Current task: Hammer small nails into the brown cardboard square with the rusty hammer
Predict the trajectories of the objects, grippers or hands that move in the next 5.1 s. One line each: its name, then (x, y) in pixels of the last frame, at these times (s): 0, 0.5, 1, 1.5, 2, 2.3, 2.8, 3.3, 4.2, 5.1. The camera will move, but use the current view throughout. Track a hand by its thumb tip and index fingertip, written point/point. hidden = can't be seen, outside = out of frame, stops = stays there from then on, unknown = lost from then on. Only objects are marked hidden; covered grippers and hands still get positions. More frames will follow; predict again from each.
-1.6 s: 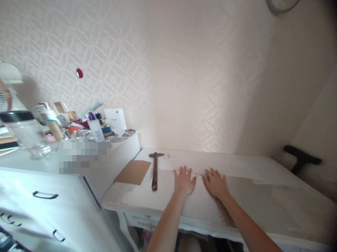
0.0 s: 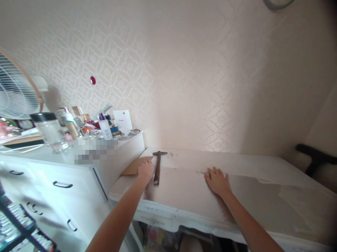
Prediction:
brown cardboard square: (135, 167) (178, 155) (210, 169) (217, 175) (218, 178) stops
left hand: (147, 166)/(149, 164) (187, 162)/(188, 154) (199, 162)/(195, 159) (198, 165)/(198, 165) (166, 156)/(166, 155) (167, 156)/(167, 157) (176, 155)/(175, 156) (207, 162)/(207, 163) (205, 165)/(205, 167) (198, 159)/(198, 160)
right hand: (206, 175)/(209, 170) (215, 170)/(213, 165) (227, 169)/(225, 163) (214, 167)/(213, 164) stops

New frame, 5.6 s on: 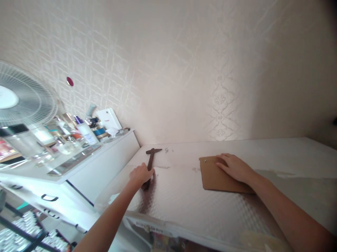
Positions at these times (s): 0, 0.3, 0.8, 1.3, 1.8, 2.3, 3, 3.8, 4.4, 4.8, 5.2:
rusty hammer: (150, 165) (150, 162) (185, 160) (236, 155) (242, 160) (245, 161) (248, 163) (248, 168) (246, 166) (245, 164) (244, 164)
left hand: (152, 170)/(145, 170) (151, 165)/(148, 170) (183, 163)/(180, 170) (235, 162)/(230, 168) (240, 162)/(236, 168) (229, 154)/(223, 159) (204, 160)/(205, 160) (202, 157)/(205, 158) (202, 157)/(205, 153) (204, 158)/(209, 157) (199, 158)/(203, 158)
right hand: (217, 163)/(216, 158) (219, 163)/(217, 158) (218, 157)/(216, 159) (224, 152)/(227, 159) (229, 154)/(231, 160) unknown

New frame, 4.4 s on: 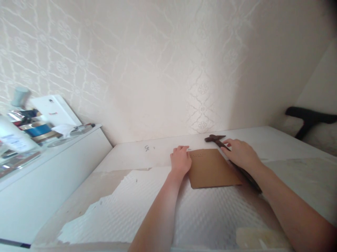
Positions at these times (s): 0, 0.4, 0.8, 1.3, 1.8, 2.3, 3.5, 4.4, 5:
rusty hammer: (230, 157) (228, 156) (228, 155) (228, 155) (228, 155) (228, 156) (230, 156) (230, 150) (223, 147)
left hand: (187, 153)/(189, 148) (189, 154)/(193, 152) (183, 154)/(187, 154) (177, 153)/(179, 154) (177, 152)/(179, 154) (189, 152)/(189, 151) (189, 155)/(191, 155) (186, 146)/(189, 151) (177, 142)/(186, 149)
right hand: (224, 147)/(224, 145) (221, 148)/(220, 146) (221, 148)/(220, 146) (221, 149)/(219, 146) (221, 149)/(219, 146) (221, 149)/(220, 146) (226, 153)/(227, 148) (227, 151)/(228, 150) (219, 152)/(213, 145)

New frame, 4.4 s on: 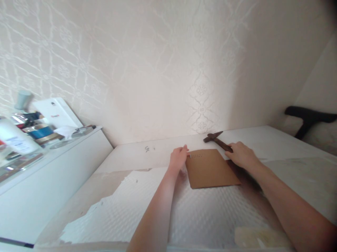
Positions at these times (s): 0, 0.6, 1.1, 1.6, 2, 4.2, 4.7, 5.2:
rusty hammer: (230, 150) (223, 147) (222, 150) stops
left hand: (185, 146)/(189, 152) (176, 143)/(186, 149) stops
right hand: (227, 151)/(228, 150) (219, 152)/(212, 145) (220, 156)/(212, 149) stops

